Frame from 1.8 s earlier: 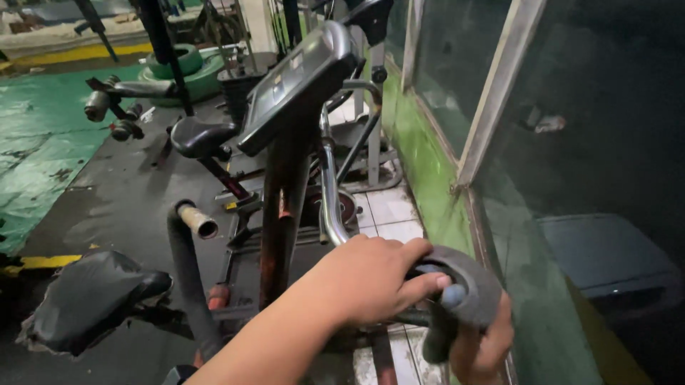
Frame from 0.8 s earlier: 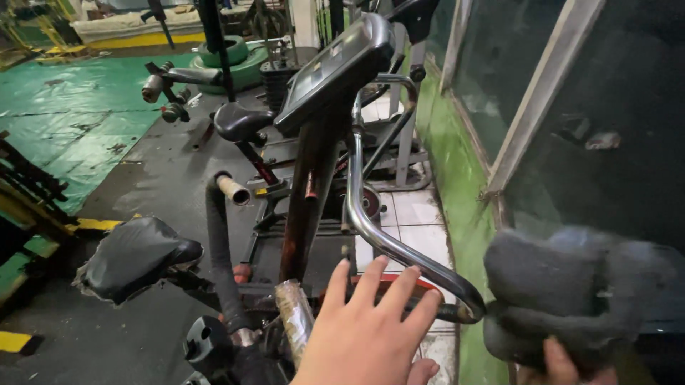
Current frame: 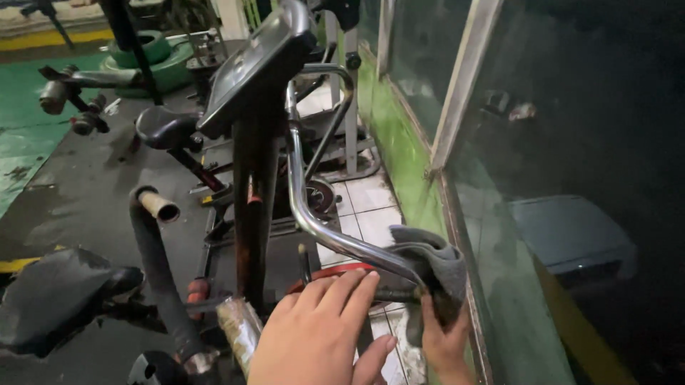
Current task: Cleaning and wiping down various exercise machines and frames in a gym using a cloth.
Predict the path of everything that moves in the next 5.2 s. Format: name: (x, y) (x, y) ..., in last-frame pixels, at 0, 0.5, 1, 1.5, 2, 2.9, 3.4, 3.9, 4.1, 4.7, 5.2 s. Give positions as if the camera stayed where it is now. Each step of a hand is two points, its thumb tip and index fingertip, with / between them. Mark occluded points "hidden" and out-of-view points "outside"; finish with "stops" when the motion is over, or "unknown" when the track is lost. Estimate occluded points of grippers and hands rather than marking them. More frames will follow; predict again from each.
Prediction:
gray cloth: (433, 267) (329, 232) (423, 262) (456, 277) (374, 229) (345, 232) (438, 279) (515, 246) (374, 216) (288, 247) (304, 172)
left hand: (388, 348)/(370, 274) (398, 342)/(378, 259) (402, 346)/(389, 274) (405, 329)/(389, 265) (404, 327)/(384, 255) (404, 324)/(382, 262) (406, 314)/(387, 256) (396, 296)/(379, 249) (344, 258)/(327, 203) (323, 328)/(302, 292) (319, 299)/(303, 247)
right hand: (425, 304)/(440, 287) (321, 277)/(303, 230) (411, 290)/(429, 260) (416, 298)/(414, 293) (354, 285)/(352, 249) (369, 275)/(347, 251) (422, 308)/(432, 288) (497, 285)/(542, 238) (418, 260)/(409, 185) (344, 273)/(296, 228) (310, 192)/(300, 157)

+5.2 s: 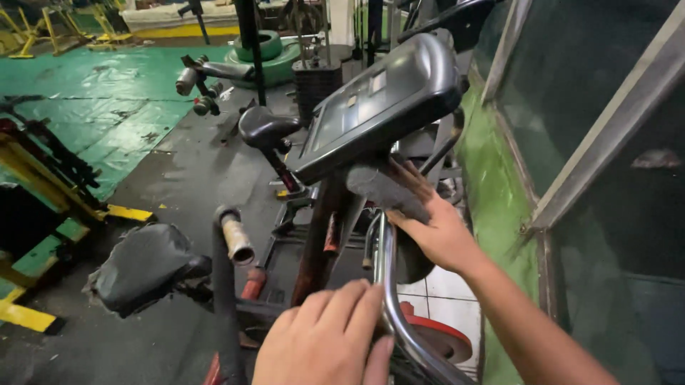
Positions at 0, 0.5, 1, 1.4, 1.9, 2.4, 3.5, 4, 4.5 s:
gray cloth: (391, 198) (480, 268) (547, 363) (397, 325) (361, 330) (339, 333) outside (445, 380) hidden
left hand: (383, 348)/(377, 285) (428, 278)/(406, 232) (397, 364)/(371, 307) outside/(392, 345) outside/(380, 365) (330, 374)/(301, 339) (420, 373)/(430, 383) outside (350, 343)/(368, 337)
right hand: (392, 220)/(389, 181) (441, 342)/(401, 302) outside/(551, 347) outside/(391, 335) unknown

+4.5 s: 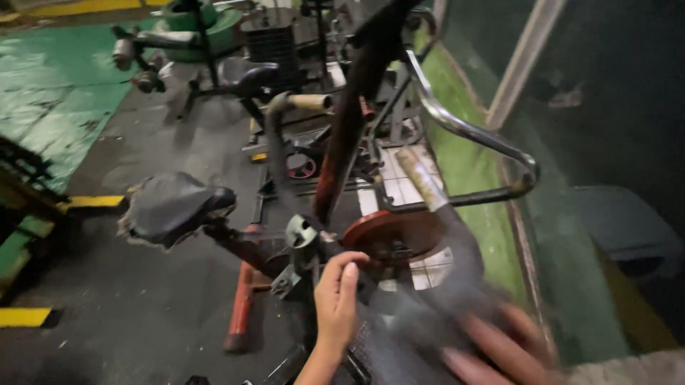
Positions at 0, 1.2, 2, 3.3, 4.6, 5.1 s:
gray cloth: hidden (314, 279) (320, 257) (496, 287) (492, 255) (510, 160)
left hand: (343, 266)/(358, 260) (284, 302)/(283, 279) (290, 300)/(287, 280) (371, 302)/(357, 260) (491, 276)/(439, 234) (533, 229)/(519, 194)

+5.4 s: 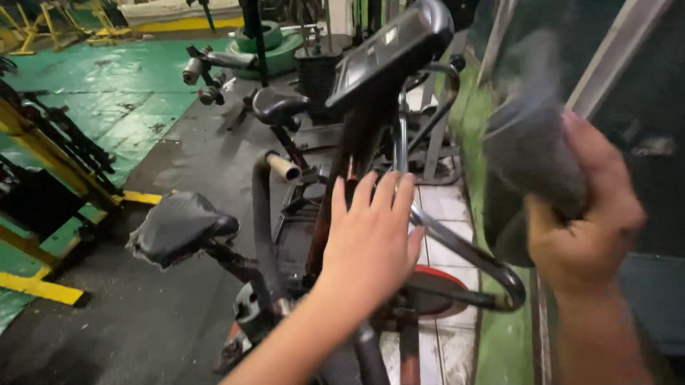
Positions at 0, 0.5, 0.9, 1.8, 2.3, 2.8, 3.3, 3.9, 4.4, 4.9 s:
gray cloth: (530, 166) (381, 164) (377, 210) (418, 278) (433, 272) (415, 275) (416, 287) (447, 283) (393, 268) (396, 325)
left hand: (414, 230)/(405, 177) (384, 306)/(379, 223) (381, 293)/(369, 232) (366, 226)/(363, 192) (306, 191)/(293, 169) (390, 333)/(382, 293) (380, 358)/(381, 332) (407, 309)/(412, 291) (395, 306)/(395, 282) (391, 291)/(390, 269)
right hand: (517, 186)/(537, 145) (389, 191)/(378, 158) (402, 230)/(382, 188) (431, 299)/(405, 278) (424, 294)/(411, 272) (380, 292)/(390, 269) (377, 303)/(381, 294) (424, 317)/(424, 280) (367, 291)/(372, 274) (421, 333)/(414, 311)

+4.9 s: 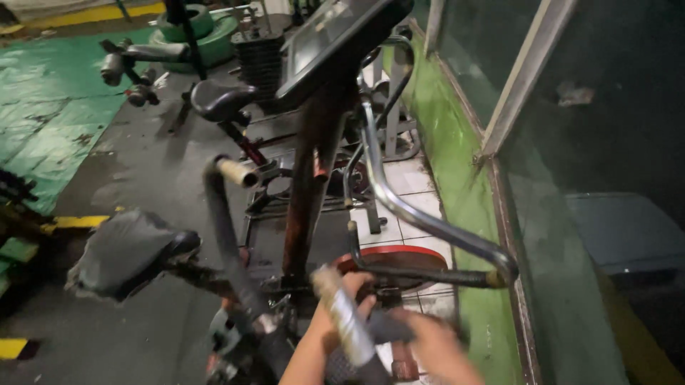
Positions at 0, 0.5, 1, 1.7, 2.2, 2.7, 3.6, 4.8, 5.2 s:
gray cloth: (383, 329) (352, 313) (456, 376) outside (253, 375) (269, 308) (341, 332) outside outside
left hand: (372, 300)/(368, 277) (326, 330)/(336, 291) outside/(325, 318) (259, 377)/(287, 340) outside/(235, 348) (213, 344)/(236, 317) (313, 383)/(307, 373) outside outside
right hand: (410, 334)/(399, 311) (409, 353)/(398, 302) outside/(465, 366) outside (287, 364)/(279, 332) (273, 379)/(231, 345) outside outside outside

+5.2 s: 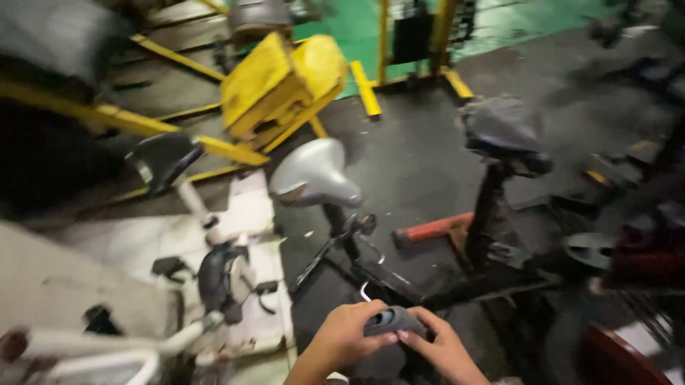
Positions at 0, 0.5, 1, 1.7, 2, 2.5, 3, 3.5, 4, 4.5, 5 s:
gray cloth: (394, 326) (298, 349) outside outside outside (149, 311) outside outside (171, 328) outside (85, 367)
left hand: (394, 338)/(387, 313) (265, 331)/(251, 312) outside outside outside outside outside outside outside outside outside
right hand: (402, 338)/(400, 320) (351, 336)/(352, 316) outside outside outside (154, 307)/(168, 319) outside outside (201, 329)/(205, 332) outside/(70, 366) (89, 374)/(107, 357)

